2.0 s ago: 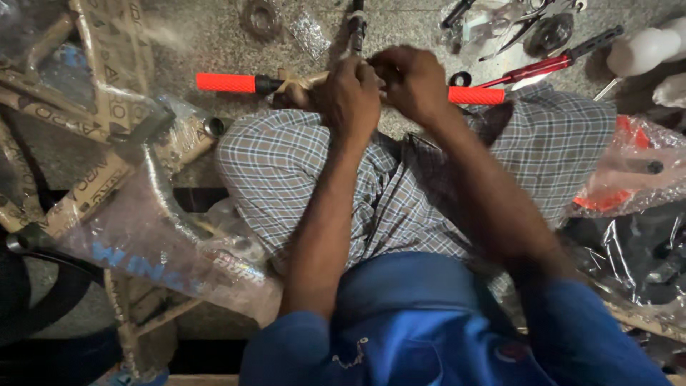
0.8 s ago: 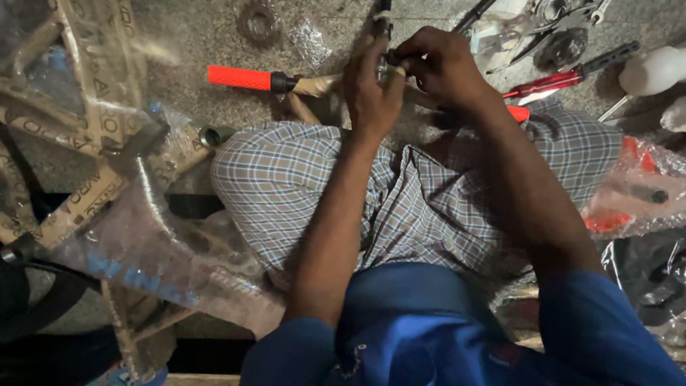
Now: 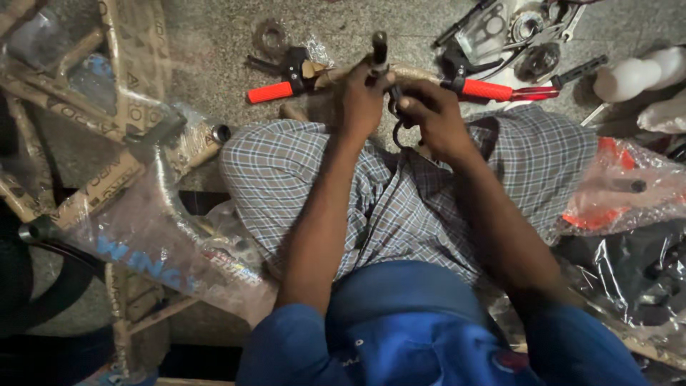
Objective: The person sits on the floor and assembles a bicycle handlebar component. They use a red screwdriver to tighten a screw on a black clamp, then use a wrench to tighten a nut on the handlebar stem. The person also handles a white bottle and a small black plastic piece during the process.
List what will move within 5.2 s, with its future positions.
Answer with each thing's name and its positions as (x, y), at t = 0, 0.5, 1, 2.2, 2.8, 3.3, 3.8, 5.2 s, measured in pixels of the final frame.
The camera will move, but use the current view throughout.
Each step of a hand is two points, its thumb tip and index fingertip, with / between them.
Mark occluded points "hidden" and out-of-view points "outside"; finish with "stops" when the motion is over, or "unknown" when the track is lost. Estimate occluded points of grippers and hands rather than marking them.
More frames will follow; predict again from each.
bicycle handlebar with red grips: (373, 75) (383, 85) (394, 85) (417, 76) (417, 74) (418, 78) (414, 80) (413, 89)
black plastic clamp: (399, 116) (403, 121) hidden hidden (420, 114) (426, 117) (418, 124) (411, 110)
left hand: (388, 71)/(382, 58) (402, 88)/(392, 81) (393, 103)/(388, 101) (418, 98)/(408, 99) (421, 92)/(411, 84) (424, 94)/(414, 86) (428, 93)/(415, 77) (430, 56)/(423, 77)
right hand: (402, 103)/(397, 91) (407, 109)/(403, 101) (396, 112)/(395, 110) (423, 110)/(430, 93) (428, 97)/(427, 83) (431, 94)/(425, 93) (419, 79)/(417, 82) (425, 103)/(416, 106)

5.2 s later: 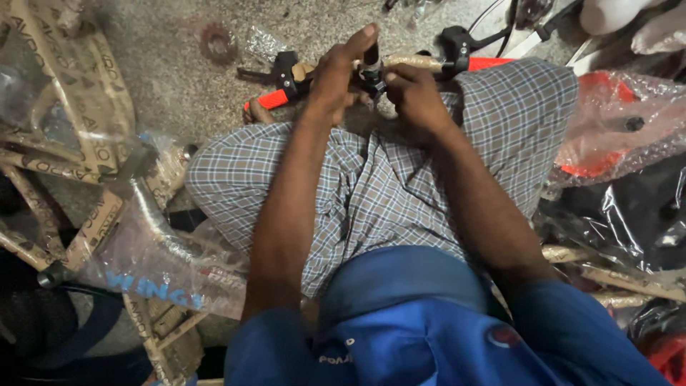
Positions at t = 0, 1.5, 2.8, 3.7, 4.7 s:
bicycle handlebar with red grips: (368, 66) (365, 39) (266, 27) (267, 33) (270, 44)
black plastic clamp: (375, 88) (359, 76) (356, 23) (337, 46) (312, 43)
metal cutting pliers: hidden hidden outside (327, 73) (396, 73)
left hand: (369, 30)/(375, 51) (336, 56)/(362, 21) (259, 9)/outside (262, 11)/outside (288, 25)/outside
right hand: (387, 78)/(379, 82) (360, 105)/(367, 68) outside (360, 95)/(347, 44) (376, 112)/(409, 65)

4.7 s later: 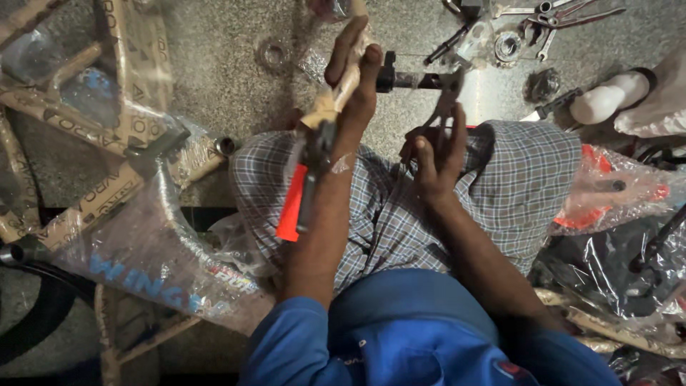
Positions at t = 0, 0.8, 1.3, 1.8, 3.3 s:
bicycle handlebar with red grips: (349, 66) (353, 72) (353, 76) (384, 91) (379, 97)
black plastic clamp: (386, 73) (388, 90) (391, 108) (400, 126) (403, 134)
left hand: (374, 54)/(362, 23) (387, 55)/(370, 29) (384, 53)/(378, 40) (418, 86)/(415, 70) (413, 82)/(414, 70)
right hand: (419, 141)/(454, 107) (427, 127)/(431, 117) (422, 128)/(412, 109) (410, 125)/(415, 127) (432, 107)/(431, 115)

